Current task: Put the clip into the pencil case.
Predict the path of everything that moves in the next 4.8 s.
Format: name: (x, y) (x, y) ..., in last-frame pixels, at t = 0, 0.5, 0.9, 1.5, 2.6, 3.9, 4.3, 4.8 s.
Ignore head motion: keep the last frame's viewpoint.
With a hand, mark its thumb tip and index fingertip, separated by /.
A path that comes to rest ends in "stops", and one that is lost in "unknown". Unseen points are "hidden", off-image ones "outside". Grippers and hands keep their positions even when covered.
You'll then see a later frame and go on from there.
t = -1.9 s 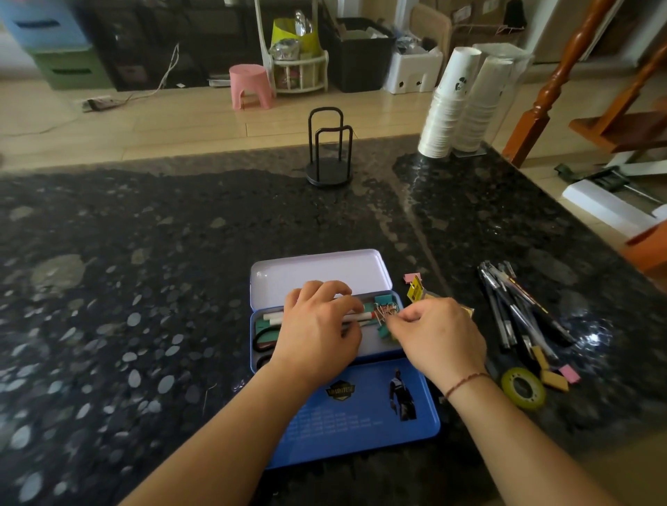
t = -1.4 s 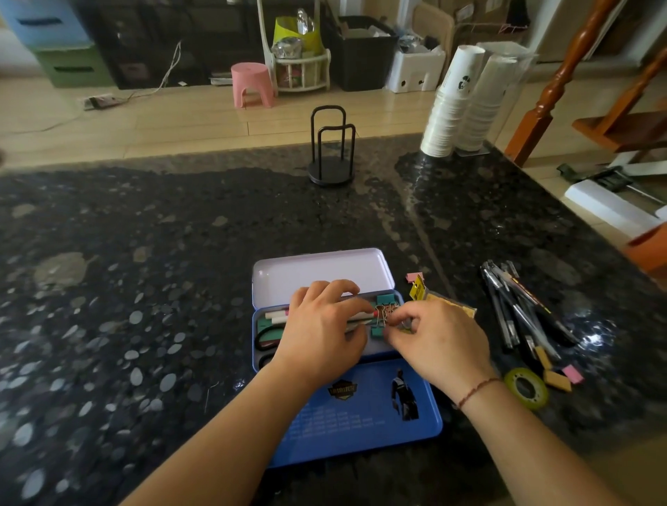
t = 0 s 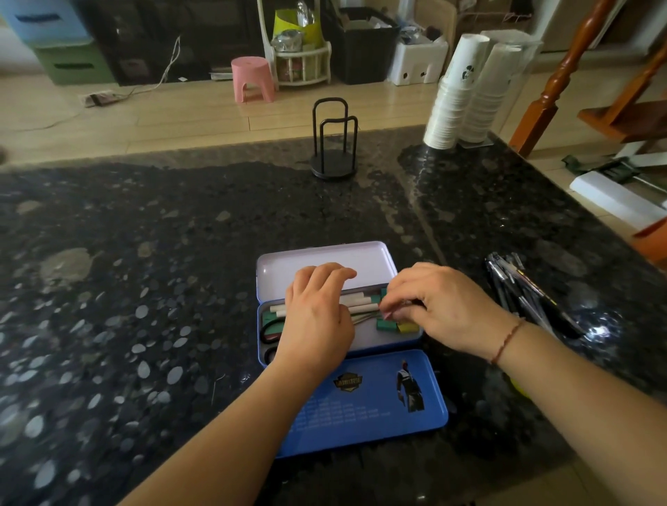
yellow stationery packet: (448, 293) (448, 293) (448, 293) (448, 293) (471, 293) (376, 344) (371, 341) (362, 336)
white marker with orange cap: (362, 309) (362, 309) (362, 309) (362, 309) (362, 309) (362, 309) (365, 312) (359, 322)
left hand: (331, 306)/(348, 275) (332, 305)/(348, 275) (334, 306)/(350, 281) (375, 321)/(383, 300) (341, 300)/(349, 283) (359, 343)/(357, 338) (350, 342)/(357, 323) (350, 335)/(366, 310)
right hand: (390, 313)/(377, 309) (385, 327)/(373, 328) (416, 318)/(383, 328) (578, 355)/(564, 333) (456, 298)/(467, 296) (427, 303)/(425, 290) (380, 318)/(370, 318) (376, 329)/(359, 311)

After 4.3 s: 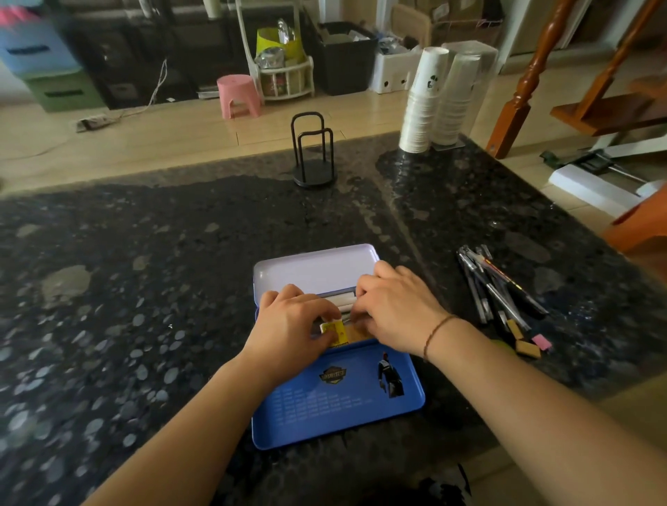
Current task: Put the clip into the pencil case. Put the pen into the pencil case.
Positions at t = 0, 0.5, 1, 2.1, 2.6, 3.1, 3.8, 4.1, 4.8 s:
yellow stationery packet: (348, 331) (340, 327) (344, 332) (355, 331) (354, 313) stops
white marker with orange cap: (344, 306) (336, 313) (350, 307) (352, 294) stops
blue pencil case tray: (338, 395) (338, 395) (338, 395) (338, 395) (338, 395) (348, 376) (371, 376) (383, 375) (385, 377)
black gel pen: hidden hidden hidden hidden hidden (422, 284) (355, 346) (360, 352) (365, 348)
left hand: (331, 334)/(337, 316) (329, 327)/(342, 303) (343, 346)/(349, 323) (338, 355)/(340, 331) (338, 338)/(328, 290) (347, 418)/(336, 378) (329, 381)/(323, 345) (330, 380)/(326, 350) (327, 368)/(328, 357)
right hand: (356, 310)/(349, 311) (353, 320)/(337, 305) (365, 332)/(350, 327) (381, 338)/(375, 327) (465, 300)/(483, 301) (448, 303)/(451, 307) (387, 346)/(399, 341) (449, 300)/(458, 299) (438, 338)/(435, 324)

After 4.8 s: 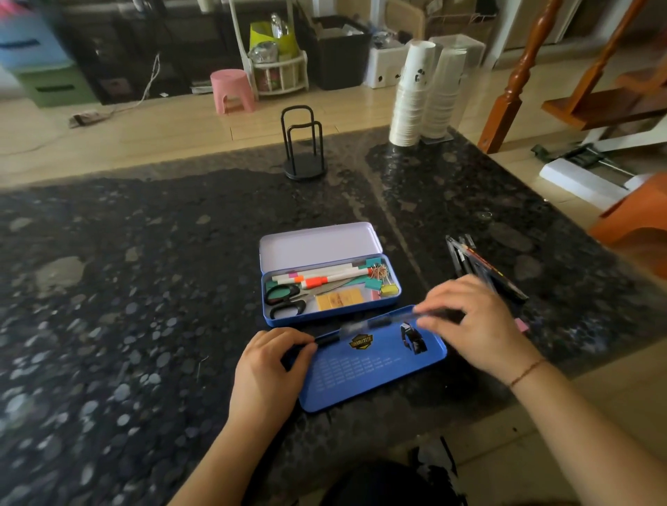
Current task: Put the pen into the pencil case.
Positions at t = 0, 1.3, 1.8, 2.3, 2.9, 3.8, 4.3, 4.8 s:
black gel pen: (349, 332) (323, 339) (346, 331) (344, 331) (343, 333) (338, 335) (313, 345) (321, 342)
black gel pen: (394, 319) (343, 360) (363, 365) (358, 349) (362, 334) (345, 338) hidden hidden
black gel pen: hidden (457, 271) (457, 271) (457, 271) (457, 271) (443, 265) (378, 336) (315, 359)
left hand: (313, 351)/(314, 340) (309, 348)/(310, 340) (309, 346)/(311, 340) (309, 347)/(312, 341) (311, 347)/(312, 340) (322, 356)/(319, 334) (280, 350)/(302, 324) (295, 357)/(309, 327)
right hand: (418, 321)/(416, 308) (345, 354)/(331, 335) (389, 346)/(386, 333) (378, 342)/(377, 340) (378, 323)/(381, 319) (461, 264)/(464, 267) (358, 347)/(313, 327) (319, 357)/(317, 342)

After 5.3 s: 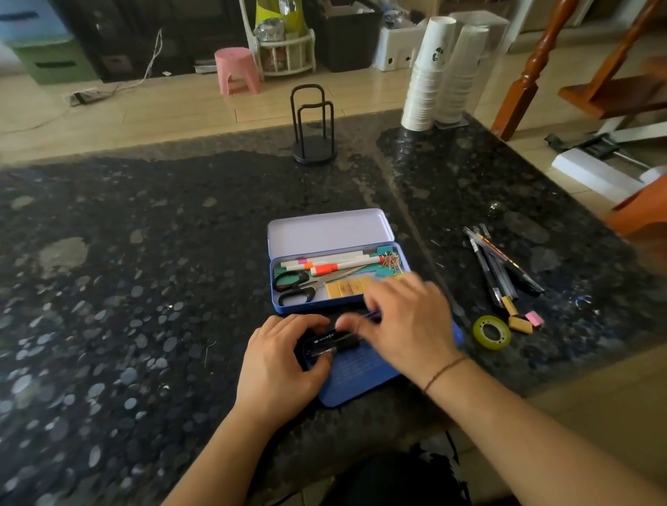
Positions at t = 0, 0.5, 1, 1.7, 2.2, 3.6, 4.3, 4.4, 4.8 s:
black gel pen: (340, 329) (354, 323) (354, 324) (353, 323) stops
black gel pen: (347, 344) (367, 341) (361, 338) (351, 340) (358, 333) (355, 334) (354, 333) (354, 333) (348, 334)
black gel pen: (486, 270) (485, 261) (479, 263) (369, 339) (362, 339) (358, 340) (354, 340) (354, 340) (347, 341)
black gel pen: hidden hidden hidden hidden hidden (424, 260) (361, 357) (357, 361) (348, 350)
left hand: (329, 353)/(329, 322) (336, 352)/(331, 322) (332, 345)/(329, 328) (331, 344)/(328, 327) (343, 354)/(331, 325) (339, 349)/(331, 321) (326, 339)/(327, 318) (324, 337)/(327, 316) (340, 359)/(333, 320)
right hand: (337, 317)/(378, 314) (487, 277)/(501, 272) (482, 277)/(493, 261) (381, 332)/(369, 324) (483, 268)/(496, 266) (433, 272)/(415, 258) (361, 349)/(358, 339) (359, 350)/(355, 336) (354, 350)/(362, 349)

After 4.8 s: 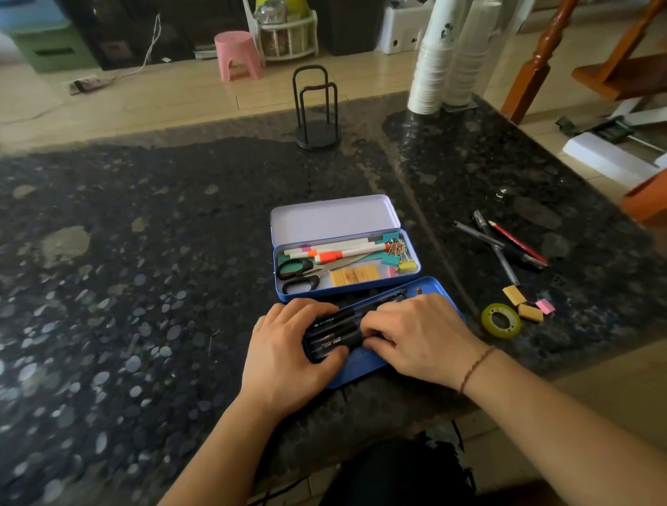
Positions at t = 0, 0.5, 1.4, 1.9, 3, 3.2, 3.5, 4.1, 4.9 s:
black gel pen: (352, 330) (366, 325) (362, 328) (362, 327) (365, 326) (365, 326) (366, 325) (364, 328) (352, 332)
black gel pen: (353, 338) (367, 332) (365, 334) (364, 333) (367, 333) (368, 334) (368, 334) (371, 340) (373, 341)
black gel pen: (498, 244) (478, 233) (410, 309) (371, 341) (373, 341) (373, 341) (374, 340) (379, 350) (381, 350)
black gel pen: (496, 248) (496, 248) (496, 248) (496, 248) (407, 284) (408, 279) (406, 287) (405, 305) (355, 336)
left hand: (345, 347)/(338, 308) (343, 343)/(336, 309) (344, 342)/(338, 310) (343, 340)/(337, 311) (339, 336)/(340, 318) (340, 337)/(340, 328) (333, 335)/(334, 332) (351, 357)/(348, 335) (330, 334)/(336, 321)
right hand: (360, 339)/(368, 337) (472, 244)/(477, 231) (426, 328)/(416, 304) (391, 332)/(388, 329) (444, 297)/(442, 292) (445, 296)/(442, 292) (444, 300)/(441, 296) (444, 284)/(446, 284) (383, 341)/(351, 334)

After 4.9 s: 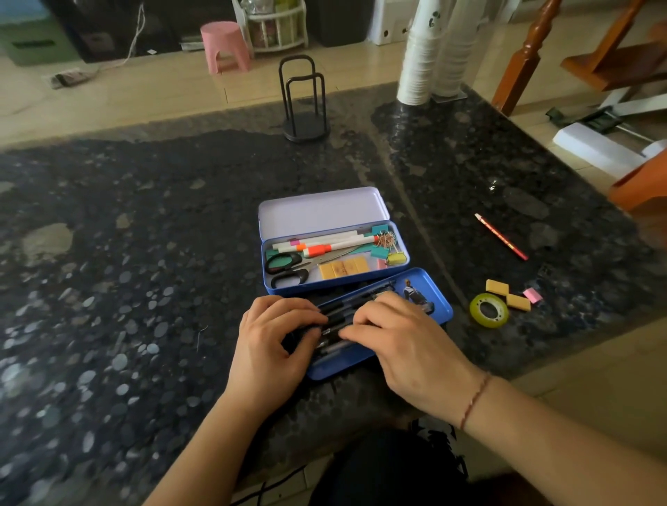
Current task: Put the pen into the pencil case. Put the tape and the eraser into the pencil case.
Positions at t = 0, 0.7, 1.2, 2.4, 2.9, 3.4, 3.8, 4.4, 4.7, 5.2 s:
black gel pen: (341, 324) (357, 323) stops
black gel pen: (344, 329) (359, 330) stops
red pencil: (501, 237) (502, 238) (453, 264) (358, 354) stops
yellow tape roll: (489, 310) (489, 310) (489, 310) (489, 310) (489, 310) (489, 310) (489, 310) (487, 312) (424, 307) (421, 306)
left hand: (319, 328)/(325, 314) (348, 359)/(353, 352) (349, 360)/(352, 353) (321, 342)/(333, 339) (335, 350)/(336, 346) (335, 350)/(333, 341) (355, 364)/(342, 301) (347, 377)/(342, 298) (349, 376)/(346, 302) (353, 360)/(343, 306)
right hand: (371, 333)/(339, 326) (519, 260)/(521, 244) (466, 268)/(462, 261) (405, 352)/(384, 342) (398, 317)/(410, 324) (405, 325)/(410, 323) (488, 287)/(473, 267) (468, 327)/(449, 291) (414, 327)/(398, 282) (505, 296)/(487, 261)

